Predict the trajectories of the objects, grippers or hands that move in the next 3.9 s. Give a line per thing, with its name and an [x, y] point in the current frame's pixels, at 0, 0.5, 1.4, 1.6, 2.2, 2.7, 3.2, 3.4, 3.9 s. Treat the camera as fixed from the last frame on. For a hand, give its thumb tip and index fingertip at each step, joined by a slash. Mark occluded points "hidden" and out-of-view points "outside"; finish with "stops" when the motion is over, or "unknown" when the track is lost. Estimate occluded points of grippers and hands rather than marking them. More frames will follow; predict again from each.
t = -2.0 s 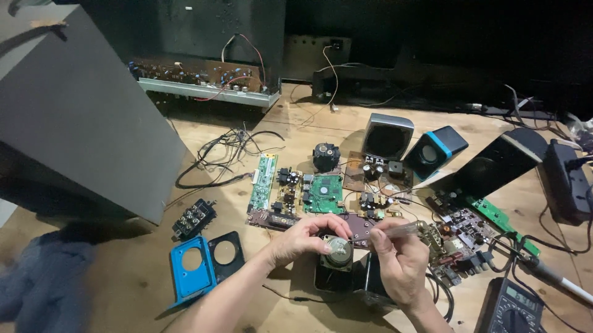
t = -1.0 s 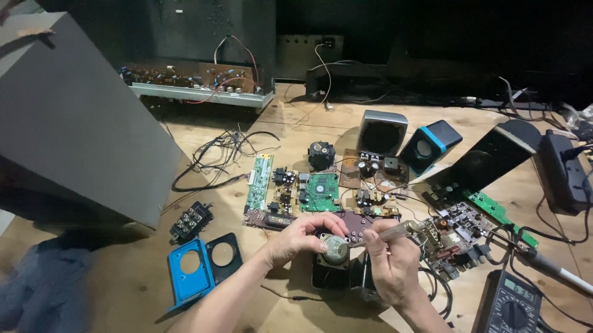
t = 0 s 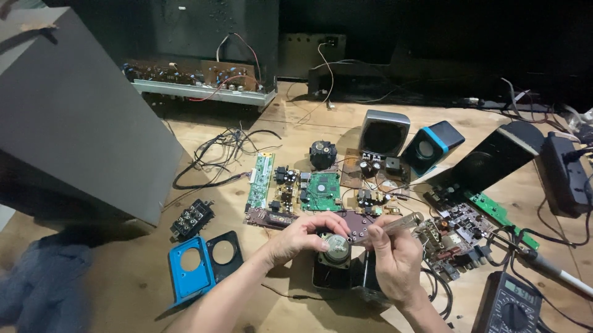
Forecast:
clear-handled tester screwdriver: [387, 228] [372, 218] [347, 212] [348, 212] [396, 222] [397, 234] stops
left hand: [330, 246]/[344, 239] [330, 245]/[341, 237] [316, 246]/[336, 239] [317, 246]/[338, 236] [317, 251]/[341, 239] [332, 279]/[343, 236] [335, 273]/[340, 239] stops
right hand: [374, 229]/[369, 233] [358, 219]/[357, 223] [337, 213]/[334, 217] [339, 212]/[334, 215] [387, 215]/[381, 220] [393, 224]/[384, 228] stops

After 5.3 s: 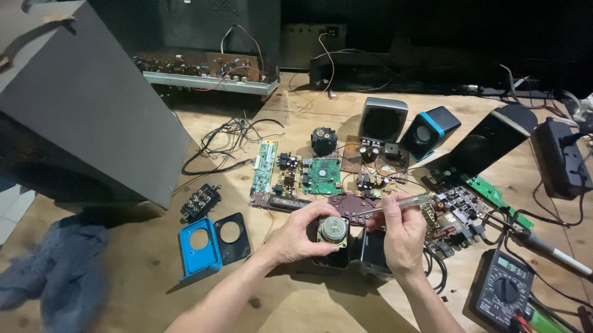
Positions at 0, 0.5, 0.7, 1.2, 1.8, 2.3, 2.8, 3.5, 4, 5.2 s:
clear-handled tester screwdriver: [394, 205] [394, 206] [395, 207] [387, 208] [381, 220] [385, 217] [382, 218] [386, 215] [393, 210] [386, 244]
right hand: [389, 197]/[382, 203] [389, 197]/[381, 204] [390, 198]/[380, 205] [380, 201]/[375, 205] [367, 216]/[365, 220] [375, 212]/[371, 214] [371, 212]/[369, 215] [377, 210]/[375, 210] [384, 203]/[380, 204] [365, 238]/[361, 234]

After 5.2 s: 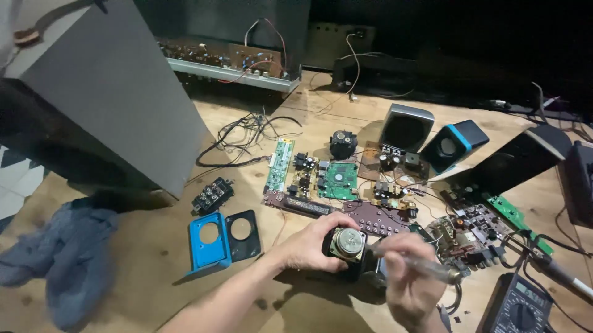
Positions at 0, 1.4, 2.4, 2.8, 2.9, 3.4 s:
clear-handled tester screwdriver: [411, 263] [375, 254] [417, 243] [425, 242] [432, 241] [431, 237]
right hand: [390, 255]/[384, 249] [360, 252]/[360, 247] [407, 236]/[402, 236] [422, 230]/[411, 235] [433, 228]/[420, 234] [434, 224]/[420, 231]

